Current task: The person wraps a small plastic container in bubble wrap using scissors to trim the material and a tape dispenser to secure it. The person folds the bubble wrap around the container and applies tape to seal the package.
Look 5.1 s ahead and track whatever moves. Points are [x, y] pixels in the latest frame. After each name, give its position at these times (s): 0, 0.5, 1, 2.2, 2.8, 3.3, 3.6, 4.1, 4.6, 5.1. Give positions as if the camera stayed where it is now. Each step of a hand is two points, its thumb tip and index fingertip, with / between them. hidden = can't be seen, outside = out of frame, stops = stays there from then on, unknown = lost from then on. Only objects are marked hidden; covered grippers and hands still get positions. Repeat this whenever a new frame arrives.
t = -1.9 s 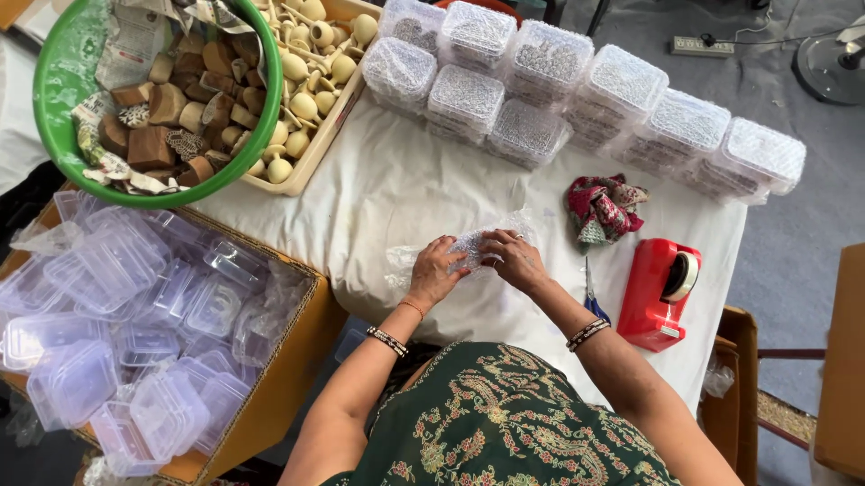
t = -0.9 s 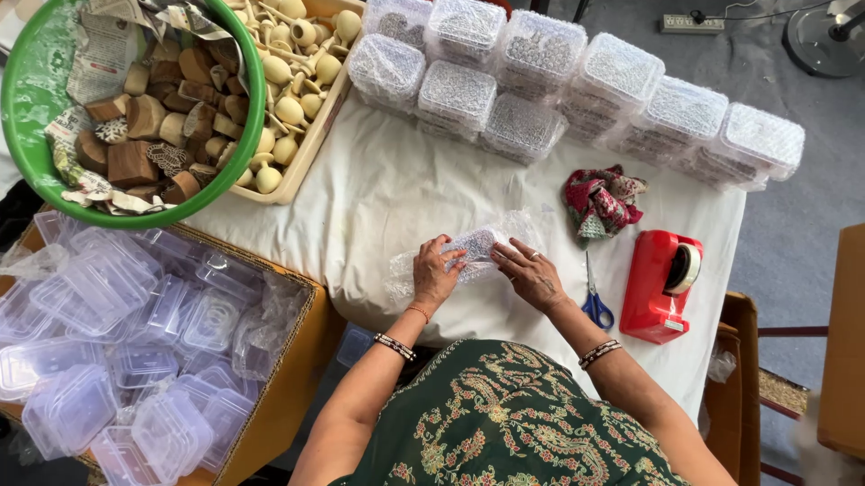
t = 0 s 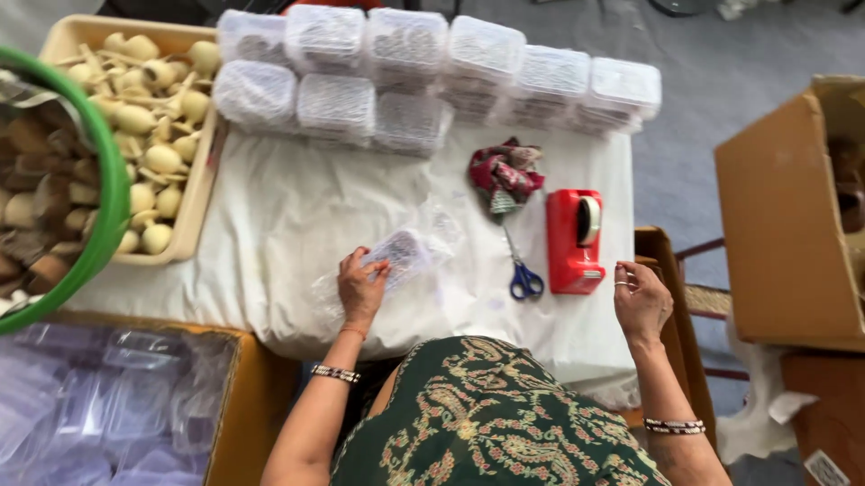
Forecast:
right hand: [620, 267]/[621, 263] [591, 254]/[586, 259] [614, 273]/[606, 279] [393, 259]/[397, 270] [398, 269]/[412, 281] [438, 295]/[454, 309] [510, 307]/[512, 318] [610, 267]/[614, 271] [603, 264]/[600, 264] [592, 299]/[588, 304]

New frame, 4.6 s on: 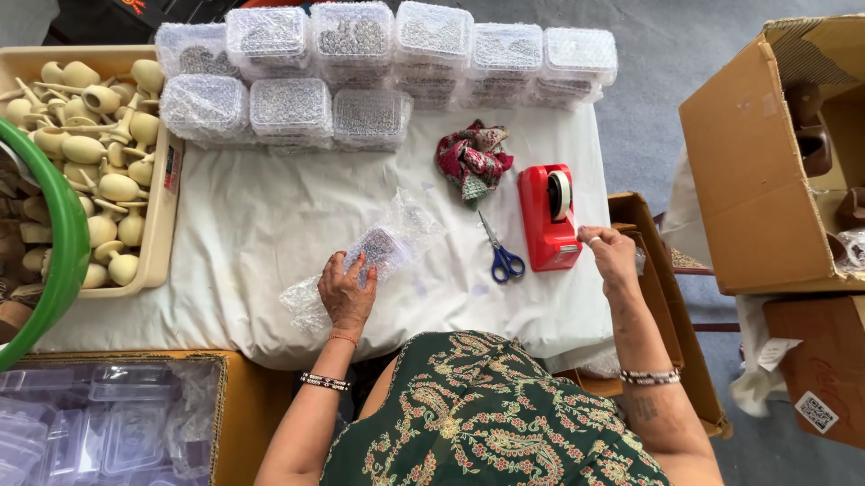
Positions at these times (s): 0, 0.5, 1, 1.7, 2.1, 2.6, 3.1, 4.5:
small plastic container in bubble wrap: [374, 252] [372, 252] [377, 255] [380, 250] [379, 250] [375, 256] [373, 258] [397, 236]
left hand: [373, 270]/[362, 257] [373, 272]/[362, 257] [379, 272]/[366, 257] [385, 266]/[384, 243] [383, 265]/[383, 243] [371, 255]/[363, 242] [368, 279]/[353, 254] [409, 295]/[382, 269]
right hand: [583, 233]/[580, 234] [578, 269]/[574, 275] [438, 266]/[440, 274] [391, 249]/[400, 260] [398, 258]/[416, 275] [433, 280]/[444, 289] [411, 249]/[412, 231] [443, 276]/[431, 257]

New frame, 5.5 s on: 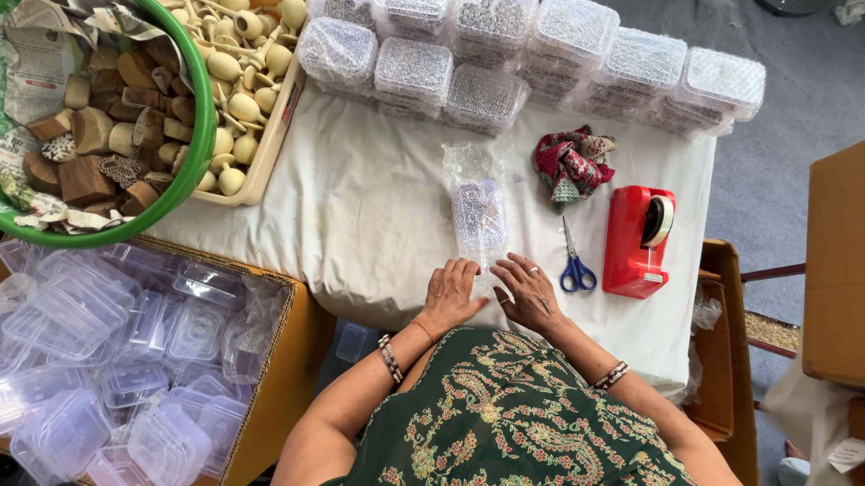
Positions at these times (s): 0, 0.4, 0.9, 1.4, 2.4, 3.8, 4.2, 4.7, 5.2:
blue-handled scissors: [573, 259] [573, 259] [573, 259] [573, 259] [573, 259] [568, 258] [569, 260] [544, 282] [497, 294]
left hand: [488, 296]/[478, 274] [489, 281]/[485, 273] [488, 304]/[484, 276] [473, 295]/[480, 287] [479, 247]/[473, 218] [485, 245]/[480, 186] [451, 259]/[417, 209] [432, 250]/[403, 239] [442, 271]/[430, 278]
right hand: [497, 291]/[493, 269] [495, 292]/[485, 272] [509, 285]/[500, 275] [504, 303]/[484, 279] [489, 226]/[491, 226] [567, 278]/[572, 268] [566, 284]/[586, 268] [559, 304]/[548, 291] [504, 304]/[500, 312]

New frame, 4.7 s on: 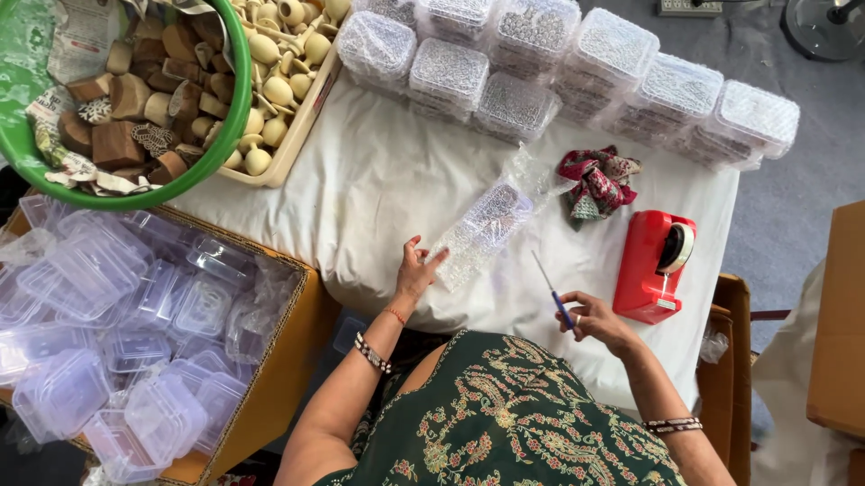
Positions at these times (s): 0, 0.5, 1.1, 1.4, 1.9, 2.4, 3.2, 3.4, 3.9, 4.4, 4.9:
blue-handled scissors: [556, 297] [507, 303] [504, 311] [482, 300] [487, 301] [475, 289] [465, 279] [465, 280] [489, 298] [462, 286] [474, 297]
left hand: [447, 252]/[418, 238] [454, 273]/[441, 279] [456, 286]/[438, 274] [457, 289]/[439, 274] [438, 259]/[435, 271] [435, 264]/[436, 270] [445, 270]/[432, 263] [445, 271]/[432, 264] [421, 279]/[416, 268] [425, 282]/[421, 274] [418, 286]/[416, 278]
right hand: [568, 320]/[558, 306] [514, 314]/[508, 322] [514, 323]/[506, 332] [488, 307]/[482, 316] [493, 311]/[488, 320] [480, 297]/[476, 305] [469, 286]/[466, 294] [480, 298]/[468, 296] [495, 307]/[490, 316] [466, 297]/[462, 302] [481, 307]/[475, 314]

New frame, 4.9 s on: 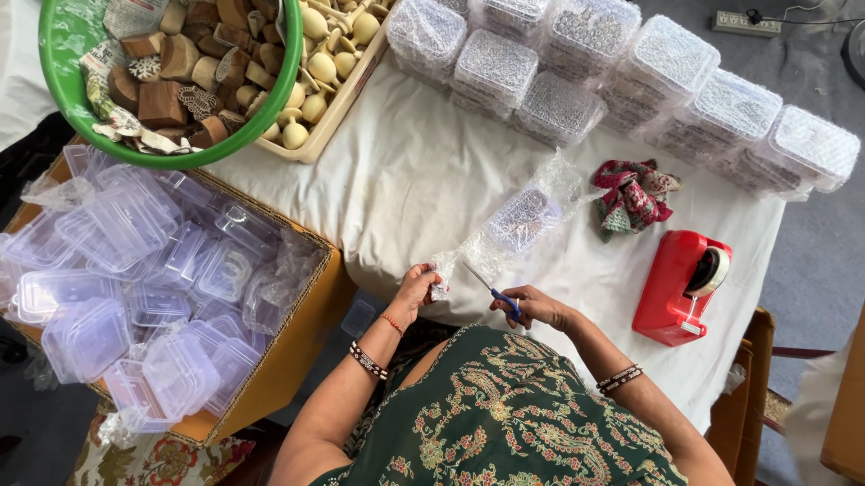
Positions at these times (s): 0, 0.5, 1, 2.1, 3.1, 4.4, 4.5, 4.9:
blue-handled scissors: [495, 293] [480, 279] [564, 306] [593, 306] stops
small scrap of bubble wrap: [441, 278] [441, 281] [400, 254] hidden hidden hidden hidden hidden
left hand: [438, 276]/[437, 268] [440, 279]/[438, 270] [403, 261]/[403, 250] [487, 246]/[473, 215] [465, 246]/[489, 229] [510, 231]/[512, 228] [512, 231]/[513, 228] [518, 227]/[515, 218]
right hand: [500, 303]/[493, 310] [490, 295]/[480, 294] [574, 325]/[573, 303] [520, 278]/[528, 271] [506, 272]/[496, 249] [517, 245]/[518, 236] [518, 243]/[519, 232] [522, 232]/[531, 228]

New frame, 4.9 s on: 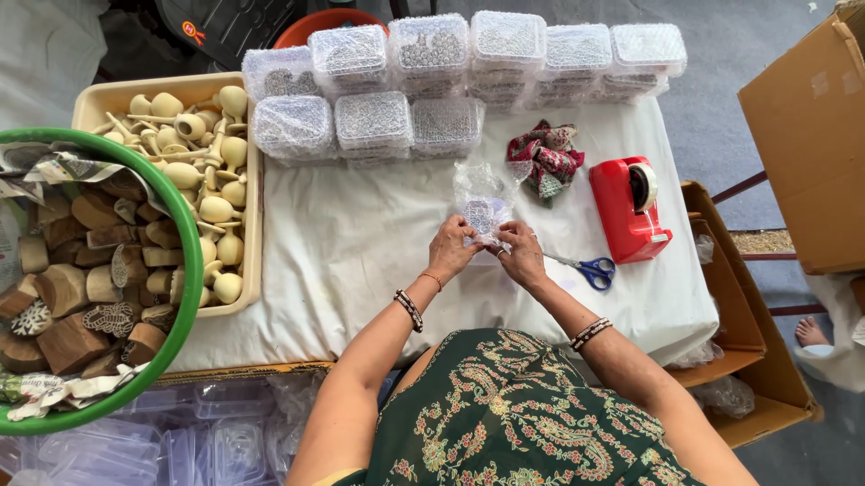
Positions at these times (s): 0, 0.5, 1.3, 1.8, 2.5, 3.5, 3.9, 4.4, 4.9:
left hand: [484, 247]/[476, 240] [484, 245]/[457, 215] [486, 251]/[453, 227] [482, 255]/[473, 251] stops
right hand: [489, 248]/[494, 239] [487, 244]/[511, 214] [489, 251]/[506, 230] [486, 250]/[505, 231] [484, 252]/[505, 232] [486, 241]/[502, 228] [516, 253]/[516, 244] [674, 220]/[676, 222] [663, 215]/[657, 220]

